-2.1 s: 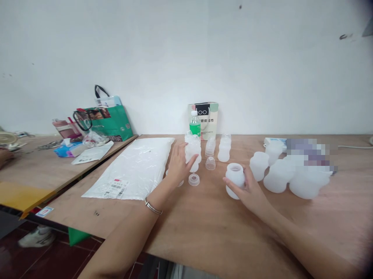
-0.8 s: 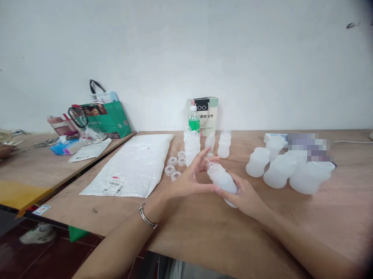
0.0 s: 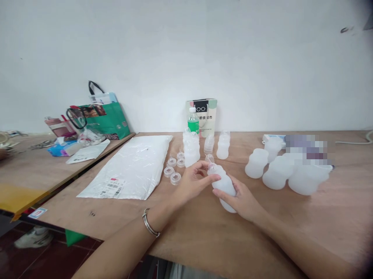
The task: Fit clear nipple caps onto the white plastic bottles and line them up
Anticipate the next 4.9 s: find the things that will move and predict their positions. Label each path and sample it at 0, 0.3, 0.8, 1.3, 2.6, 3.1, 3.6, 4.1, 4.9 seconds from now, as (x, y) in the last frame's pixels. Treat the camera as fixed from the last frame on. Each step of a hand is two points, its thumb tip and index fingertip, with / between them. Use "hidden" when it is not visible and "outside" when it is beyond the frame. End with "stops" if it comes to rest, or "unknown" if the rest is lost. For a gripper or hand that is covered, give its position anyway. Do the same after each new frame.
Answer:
white plastic bottle: (225, 191) (222, 193) (227, 199) (234, 212) (236, 186) (227, 191) (226, 192) (223, 193) (204, 156)
clear nipple ring: (213, 170) (213, 168) (214, 170) (213, 175) (235, 163) (220, 167) (220, 169) (218, 168) (205, 144)
clear dome cap: (209, 159) (209, 159) (209, 159) (209, 159) (211, 156) (221, 163) (220, 165) (216, 166) (205, 141)
left hand: (220, 176)/(216, 169) (218, 178)/(221, 162) (222, 179)/(221, 176) (220, 178)/(228, 180) (218, 164)/(219, 157) (226, 175)/(222, 154) (229, 187)/(224, 159) (225, 185)/(221, 160) (189, 157)/(191, 144)
right hand: (216, 188)/(216, 184) (217, 189)/(213, 190) (220, 192)/(213, 195) (230, 190)/(214, 208) (220, 184)/(222, 176) (214, 190)/(214, 181) (216, 193)/(215, 182) (215, 192)/(215, 181) (197, 162)/(205, 157)

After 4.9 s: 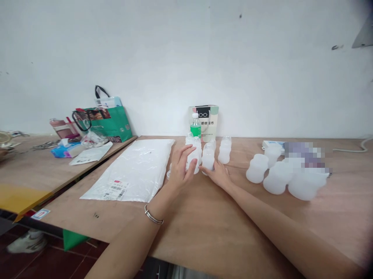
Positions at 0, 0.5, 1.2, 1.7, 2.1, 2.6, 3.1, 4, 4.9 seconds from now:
white plastic bottle: (257, 169) (257, 169) (239, 169) (223, 184) (225, 188) (227, 186) (228, 188) (229, 195) (212, 185)
clear nipple ring: (180, 182) (180, 182) (181, 182) (206, 172) (210, 179) (215, 173) (217, 175) (218, 173) (206, 166)
left hand: (195, 161)/(197, 149) (191, 160)/(186, 169) (182, 186)/(182, 180) (215, 182)/(212, 170) (219, 187)/(215, 180) (218, 193)/(221, 161) (220, 186)/(210, 153) (226, 181)/(222, 176) (220, 173)/(216, 168)
right hand: (201, 167)/(208, 162) (250, 162)/(256, 151) (239, 171)/(245, 161) (218, 191)/(217, 177) (229, 197)/(221, 179) (223, 196)/(220, 181) (224, 196)/(221, 181) (220, 198)/(219, 182) (231, 144)/(229, 142)

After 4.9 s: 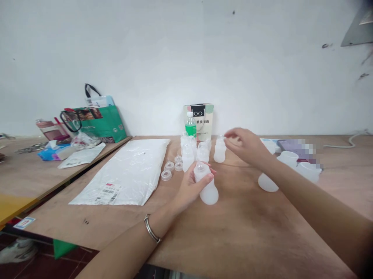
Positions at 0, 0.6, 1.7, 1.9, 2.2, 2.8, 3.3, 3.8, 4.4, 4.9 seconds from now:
white plastic bottle: (206, 186) (205, 188) (217, 203) (216, 202) (218, 200) (222, 162) (221, 159) stops
white plastic bottle: (268, 183) (268, 183) (268, 183) (268, 183) (268, 183) (268, 183) (268, 183) (268, 183) (268, 183) (270, 175)
clear nipple ring: (200, 167) (202, 170) (220, 184) (219, 185) (220, 183) (225, 148) stops
clear dome cap: hidden (210, 129) (221, 182) (220, 184) (221, 181) (225, 145) stops
left hand: (214, 174)/(211, 168) (216, 178)/(213, 172) (231, 211)/(226, 197) (229, 212)/(225, 198) (229, 207)/(229, 190) (223, 198)/(218, 179) (220, 192)/(218, 177) (217, 190)/(217, 177) (173, 154)/(171, 160) (167, 178)/(169, 171)
right hand: (226, 143)/(224, 140) (207, 133)/(207, 128) (217, 189)/(212, 178) (216, 190)/(212, 179) (216, 196)/(216, 171) (220, 159)/(227, 147) (212, 133)/(208, 130) unknown

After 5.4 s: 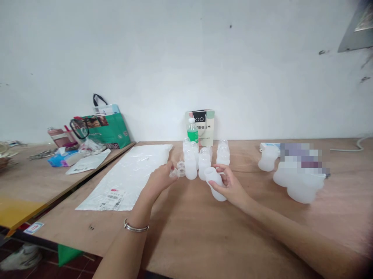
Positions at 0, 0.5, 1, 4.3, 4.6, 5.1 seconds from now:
white plastic bottle: (205, 164) hidden hidden hidden (178, 151) (178, 151)
white plastic bottle: (216, 184) (224, 187) (225, 187) (230, 188) (229, 189) (224, 188)
clear nipple ring: (205, 153) hidden hidden hidden hidden (177, 142)
clear nipple ring: (175, 174) (216, 170) (219, 170) (227, 169) (227, 170) (220, 169)
clear dome cap: (205, 150) hidden hidden hidden hidden (177, 139)
left hand: (177, 175)/(175, 169) (226, 179)/(219, 172) (222, 185)/(226, 163) unknown
right hand: (211, 181)/(214, 166) (213, 194)/(216, 183) (214, 190)/(215, 179) (221, 182)/(223, 175) (221, 180)/(226, 171) (219, 185)/(224, 171)

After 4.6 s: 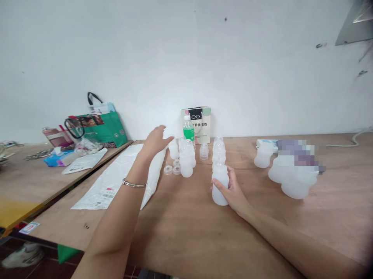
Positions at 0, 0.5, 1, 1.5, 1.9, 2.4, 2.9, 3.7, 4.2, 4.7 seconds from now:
white plastic bottle: (220, 187) (216, 186) (216, 188) (216, 190) (217, 191) (217, 200) (241, 168) (231, 152) stops
clear nipple ring: (220, 168) (212, 167) (211, 168) (212, 169) (213, 172) (208, 175) (248, 156) (234, 141) stops
clear dome cap: (204, 149) (203, 149) (204, 150) (210, 166) (212, 169) (206, 172) (249, 154) (234, 139) stops
left hand: (175, 140)/(168, 130) (211, 147)/(209, 145) (207, 148)/(207, 141) (220, 182)/(218, 156) (220, 181)/(216, 160) (216, 182)/(212, 162) (215, 182)/(206, 156) (214, 184)/(214, 168) (166, 153)/(173, 151) (173, 171)/(170, 167)
right hand: (214, 178)/(219, 169) (211, 183)/(217, 168) (209, 184)/(218, 172) (209, 186)/(217, 172) (211, 188)/(214, 175) (207, 195)/(208, 180) (233, 167)/(244, 160) (241, 143)/(247, 136) unknown

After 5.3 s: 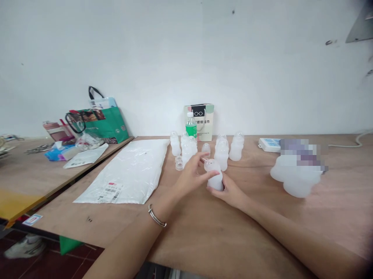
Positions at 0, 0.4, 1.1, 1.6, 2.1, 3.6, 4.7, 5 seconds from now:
white plastic bottle: (214, 176) (219, 176) (217, 178) (222, 179) (221, 181) (222, 196) (223, 194) (225, 194)
clear nipple ring: (210, 164) (215, 164) (212, 167) (214, 168) (214, 168) (214, 170) (222, 175) (222, 177)
left hand: (215, 172)/(210, 156) (227, 172)/(217, 167) (224, 174)/(213, 168) (216, 172)/(217, 166) (219, 179)/(221, 166) (216, 170)/(221, 172) (213, 146)/(214, 143) (216, 144)/(214, 141)
right hand: (210, 187)/(209, 173) (213, 187)/(212, 173) (213, 189)/(211, 177) (221, 190)/(222, 180) (221, 193)/(216, 176) (217, 190)/(209, 191) (210, 197)/(213, 193) (212, 199)/(214, 193)

